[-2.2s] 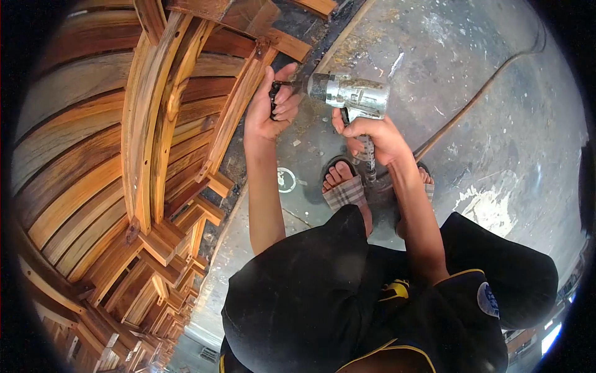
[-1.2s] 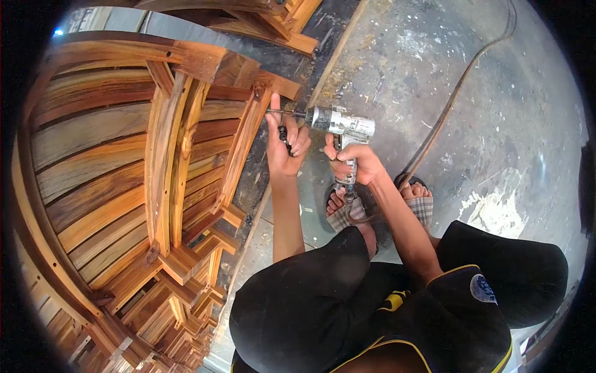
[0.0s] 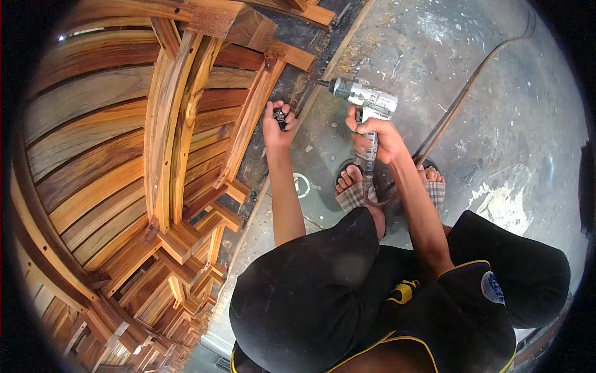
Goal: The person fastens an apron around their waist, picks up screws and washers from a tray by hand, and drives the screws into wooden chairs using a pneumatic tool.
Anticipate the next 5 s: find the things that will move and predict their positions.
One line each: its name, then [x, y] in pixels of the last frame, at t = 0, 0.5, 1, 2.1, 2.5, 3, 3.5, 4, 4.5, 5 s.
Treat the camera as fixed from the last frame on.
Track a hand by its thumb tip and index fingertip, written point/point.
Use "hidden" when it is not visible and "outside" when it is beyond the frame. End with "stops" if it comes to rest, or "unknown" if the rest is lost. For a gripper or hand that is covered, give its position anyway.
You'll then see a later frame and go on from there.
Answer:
silver pneumatic screwdriver: [370, 100] [361, 101] [366, 100] [367, 99] [361, 103] [358, 102] [368, 102] [381, 98] [387, 97] [385, 96]
handful of screws and black washers: [279, 117] [281, 112] [283, 106] hidden hidden [279, 105] [290, 98] [296, 109] stops
brown air hose: [456, 104] [454, 106] [455, 108] [453, 108] [452, 108] [451, 116] [454, 125] [461, 115] [460, 107] [462, 101]
thin metal screw: hidden hidden hidden hidden hidden hidden [297, 83] [291, 73] stops
left hand: [268, 102]/[279, 101] [274, 94]/[274, 89] [273, 100]/[280, 101] [294, 92]/[293, 103] [294, 95]/[296, 104] [275, 88]/[283, 84] [285, 81]/[297, 74] [292, 83]/[304, 72] [284, 94]/[301, 87] [284, 96]/[302, 82]
right hand: [364, 129]/[354, 113] [356, 134]/[344, 120] [361, 132]/[350, 117] [362, 129]/[352, 117] [357, 133]/[346, 121] [354, 136]/[341, 121] [362, 136]/[350, 120] [375, 138]/[358, 119] [379, 137]/[365, 117] [378, 137]/[363, 115]

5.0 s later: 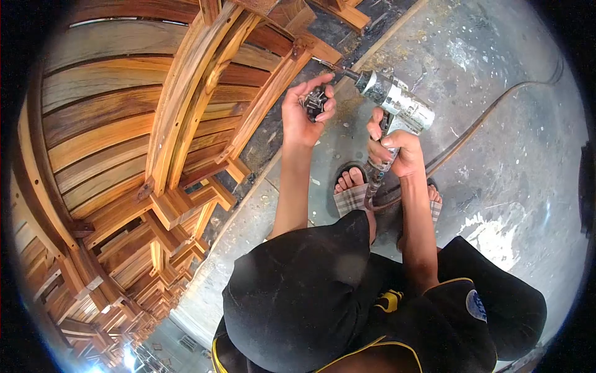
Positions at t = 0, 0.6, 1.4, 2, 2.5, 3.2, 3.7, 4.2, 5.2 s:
silver pneumatic screwdriver: [404, 105] [394, 107] [381, 106] [384, 106] [383, 109] [390, 107] stops
handful of screws and black washers: [314, 102] [313, 103] [296, 89] [303, 93] [317, 91] [329, 90] [334, 87] stops
brown air hose: [475, 126] [469, 127] [468, 123] [469, 127] [472, 130] [456, 151] stops
thin metal screw: [319, 61] [310, 67] [299, 70] [315, 73] [327, 75] [345, 73] [346, 71] [349, 69] [351, 69]
left hand: [307, 85]/[327, 76] [315, 79]/[323, 80] [284, 63]/[302, 66] [297, 63]/[312, 66] [313, 67]/[327, 67] [331, 66]/[341, 69] [337, 64]/[344, 69] [339, 67]/[345, 67] [342, 67]/[346, 68]
right hand: [389, 142]/[380, 119] [377, 141]/[370, 120] [369, 141]/[359, 121] [370, 141]/[363, 121] [370, 136]/[364, 124] [373, 128]/[371, 115] [374, 124]/[372, 113] [372, 120]/[371, 109] [373, 118]/[372, 109]

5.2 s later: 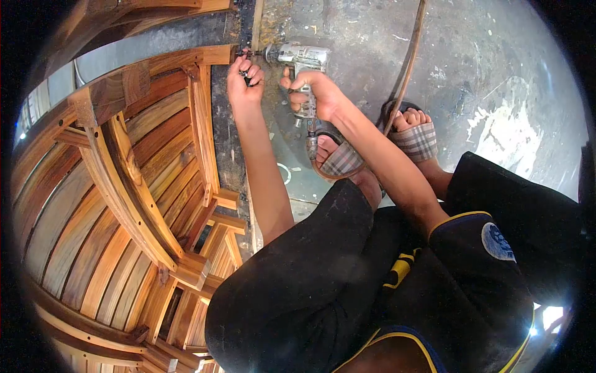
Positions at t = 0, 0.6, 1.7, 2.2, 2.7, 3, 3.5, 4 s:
silver pneumatic screwdriver: [304, 57] [302, 59] [299, 60] [297, 57] [297, 57] [298, 57] [299, 57] [268, 37]
handful of screws and black washers: [245, 77] [247, 96] [249, 144] [249, 143] [250, 144] [252, 145] [244, 143] [214, 132]
brown air hose: [411, 63] [412, 56] [415, 37] [420, 40] [423, 43] [424, 41] [425, 34] [431, 38]
left hand: [238, 55]/[243, 53] [238, 72]/[242, 68] [238, 129]/[250, 118] [236, 127]/[246, 118] [235, 128]/[244, 123] [237, 133]/[245, 126] [228, 129]/[235, 117] [198, 123]/[205, 106]
right hand: [294, 85]/[289, 76] [294, 86]/[289, 77] [292, 85]/[288, 74] [292, 84]/[286, 73] [290, 83]/[287, 74] [292, 82]/[287, 72] [295, 86]/[288, 74] [283, 95]/[261, 66]

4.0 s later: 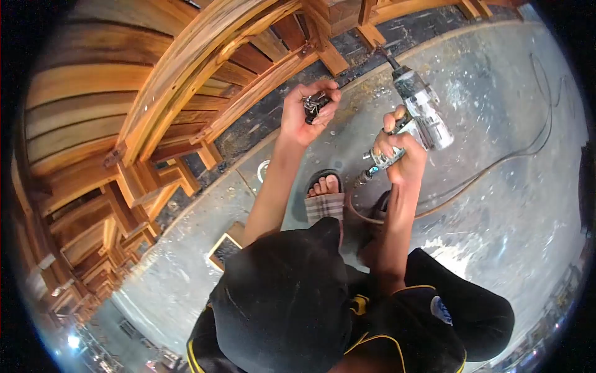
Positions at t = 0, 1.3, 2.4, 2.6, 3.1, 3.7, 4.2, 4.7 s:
silver pneumatic screwdriver: [422, 110] [396, 130] [408, 126] [412, 130] [416, 131] [412, 130] [407, 129] [400, 128]
handful of screws and black washers: [315, 105] [291, 98] [321, 86] [329, 96] [305, 95] [303, 100] [298, 96] [278, 88]
brown air hose: [480, 177] [497, 173] [503, 170] [501, 166] [500, 163] [497, 166] [492, 176] [486, 178]
thin metal screw: hidden hidden [342, 52] [345, 43] [343, 43] [333, 44] [320, 45] [313, 50]
left hand: [312, 87]/[332, 86] [288, 57]/[310, 65] [327, 37]/[355, 45] [334, 43]/[368, 40] [298, 65]/[322, 71] [308, 67]/[324, 73] [306, 69]/[324, 68] [269, 44]/[293, 46]
right hand: [394, 139]/[398, 114] [376, 165]/[370, 135] [377, 157]/[374, 133] [383, 159]/[380, 136] [384, 163]/[382, 135] [378, 164]/[376, 136] [376, 164]/[374, 146] [371, 164]/[366, 146]

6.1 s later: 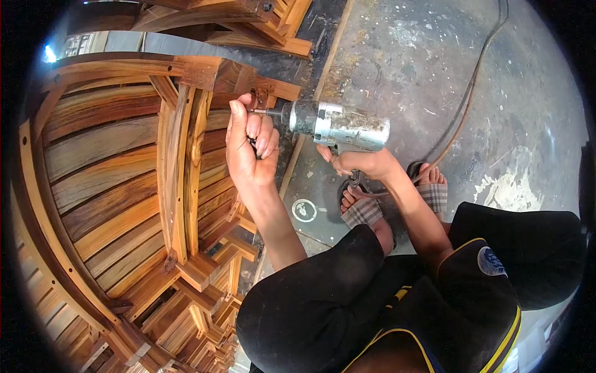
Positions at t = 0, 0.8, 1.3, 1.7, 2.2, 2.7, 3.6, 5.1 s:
silver pneumatic screwdriver: [343, 127] [347, 113] [345, 111] [346, 111] [347, 111] [344, 111] [340, 112] [334, 108]
handful of screws and black washers: [253, 145] [265, 121] [264, 121] [265, 122] [265, 121] [278, 153] [292, 173] [295, 167]
brown air hose: [466, 112] [465, 107] [466, 106] [467, 107] [467, 105] [476, 106] stops
thin metal screw: [255, 111] [255, 82] [254, 82] stops
left hand: [225, 107]/[245, 98] [250, 87]/[259, 71] [251, 88]/[260, 68] [251, 88]/[259, 71] [252, 89]/[260, 68] [267, 124]/[279, 111] [282, 151]/[290, 139] [274, 141]/[288, 136]
right hand: [338, 161]/[326, 147] [339, 147]/[325, 125] [337, 146]/[324, 127] [336, 149]/[325, 128] [338, 147]/[325, 128] [335, 145]/[325, 126] [333, 147]/[321, 127] [326, 142]/[320, 128]

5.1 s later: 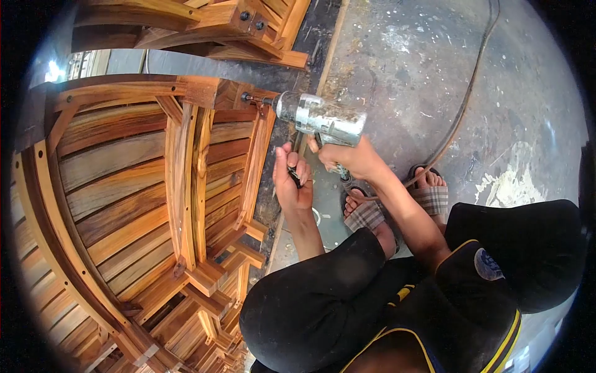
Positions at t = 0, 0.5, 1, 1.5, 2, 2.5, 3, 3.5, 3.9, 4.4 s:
silver pneumatic screwdriver: [326, 118] [329, 140] [336, 140] [339, 137] [340, 141] [338, 142] [338, 139] [344, 134] [340, 135] [337, 136]
handful of screws and black washers: [294, 175] [252, 161] [242, 154] [242, 156] [244, 166] [262, 177] [272, 177] [274, 178] [269, 177] [264, 177]
brown air hose: [465, 107] [461, 94] [455, 97] [451, 101] [450, 93] [441, 99] [440, 101] [443, 104] [440, 103] [437, 105]
left hand: [274, 152]/[287, 147] [221, 135]/[238, 129] [220, 124]/[240, 123] [223, 124]/[243, 122] [216, 135]/[238, 119] [239, 161]/[256, 149] [259, 161]/[266, 148] [263, 162]/[271, 147] [255, 162]/[265, 149] [252, 164]/[258, 151]
right hand: [320, 151]/[313, 138] [326, 173]/[315, 159] [334, 170]/[322, 161] [334, 170]/[319, 156] [329, 170]/[317, 160] [329, 175]/[314, 163] [332, 174]/[318, 162] [338, 170]/[321, 157] [334, 171]/[319, 157] [333, 173]/[319, 157]

